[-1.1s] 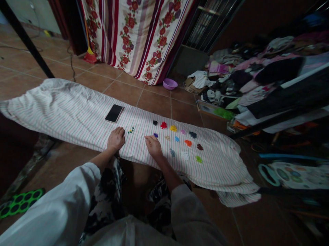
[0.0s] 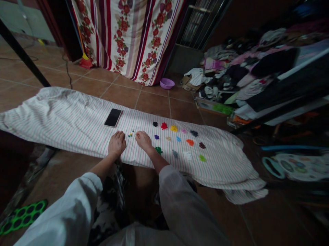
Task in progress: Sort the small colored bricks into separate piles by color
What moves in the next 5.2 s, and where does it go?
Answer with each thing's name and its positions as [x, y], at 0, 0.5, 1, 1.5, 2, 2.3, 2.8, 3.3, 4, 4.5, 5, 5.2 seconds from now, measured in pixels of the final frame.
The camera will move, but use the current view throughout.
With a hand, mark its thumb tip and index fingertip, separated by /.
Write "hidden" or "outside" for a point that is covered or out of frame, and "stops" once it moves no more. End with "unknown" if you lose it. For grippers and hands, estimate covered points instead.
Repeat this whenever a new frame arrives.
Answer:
small yellow brick: [131, 134] [131, 134] [131, 134] [131, 134] [131, 134] [131, 134] [131, 134] [133, 134] [140, 135] [173, 129] hidden hidden
right hand: [138, 136]/[135, 136] [158, 146]/[155, 145] [158, 148]/[154, 146] [155, 147]/[153, 146] [144, 143]/[141, 141] [136, 138]/[132, 134] [133, 137]/[129, 134] [134, 136]/[132, 134] [142, 136]/[139, 135] [173, 131]/[170, 129] [180, 131]/[177, 128] [180, 131]/[176, 127]

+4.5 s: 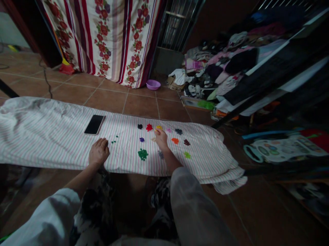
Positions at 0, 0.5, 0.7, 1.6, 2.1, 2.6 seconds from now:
right hand: [156, 132]/[154, 129] [164, 130]/[161, 128] [164, 131]/[160, 127] [164, 130]/[161, 126] [124, 140]/[119, 139] [115, 143]/[113, 143]

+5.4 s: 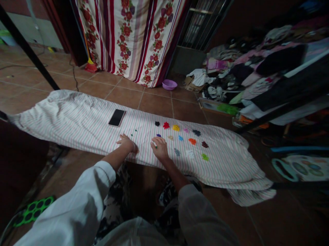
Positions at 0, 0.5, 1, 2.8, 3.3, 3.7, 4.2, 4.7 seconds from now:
right hand: [152, 143]/[151, 140] [140, 135]/[134, 130] [143, 135]/[140, 135] [137, 138]/[133, 137] [137, 138]/[134, 139] [156, 141]/[152, 140] [164, 147]/[158, 144] [152, 150]/[154, 144]

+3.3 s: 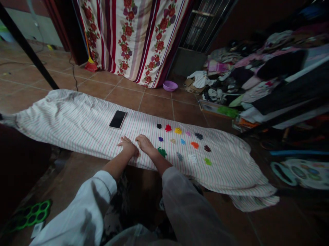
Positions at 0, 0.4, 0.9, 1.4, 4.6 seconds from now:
left hand: [139, 155]/[130, 140] [140, 155]/[130, 139] [140, 156]/[129, 140] [140, 156]/[130, 140] [157, 164]/[158, 155]
right hand: [139, 142]/[135, 142] [158, 144]/[154, 144] [166, 151]/[160, 148] [154, 154]/[156, 148] [165, 161]/[165, 153]

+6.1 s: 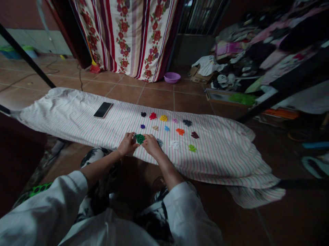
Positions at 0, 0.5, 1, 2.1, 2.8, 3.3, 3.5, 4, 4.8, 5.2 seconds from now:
left hand: [139, 145]/[136, 134] [138, 147]/[136, 139] [139, 143]/[139, 137] [134, 139]/[134, 135] [135, 140]/[139, 134] [133, 136]/[135, 134] [135, 141]/[134, 134] [135, 138]/[136, 135] [136, 140]/[136, 135] [137, 141]/[134, 134]
right hand: [143, 144]/[142, 136] [143, 143]/[142, 137] [143, 143]/[141, 136] [142, 142]/[140, 135] [142, 142]/[141, 137] [143, 141]/[141, 135] [143, 141]/[141, 135] [145, 140]/[141, 136] [145, 140]/[142, 137] [145, 136]/[141, 130]

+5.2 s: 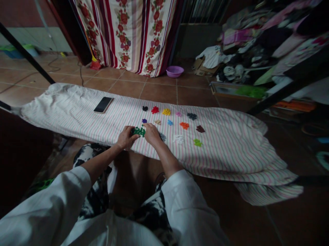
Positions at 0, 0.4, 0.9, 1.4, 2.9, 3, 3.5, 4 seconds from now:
right hand: [146, 130]/[142, 125] [142, 130]/[138, 124] [144, 133]/[142, 127] [143, 132]/[139, 128] [141, 128]/[138, 124] [140, 128]/[137, 124] [138, 131]/[134, 124] [141, 135]/[138, 127]

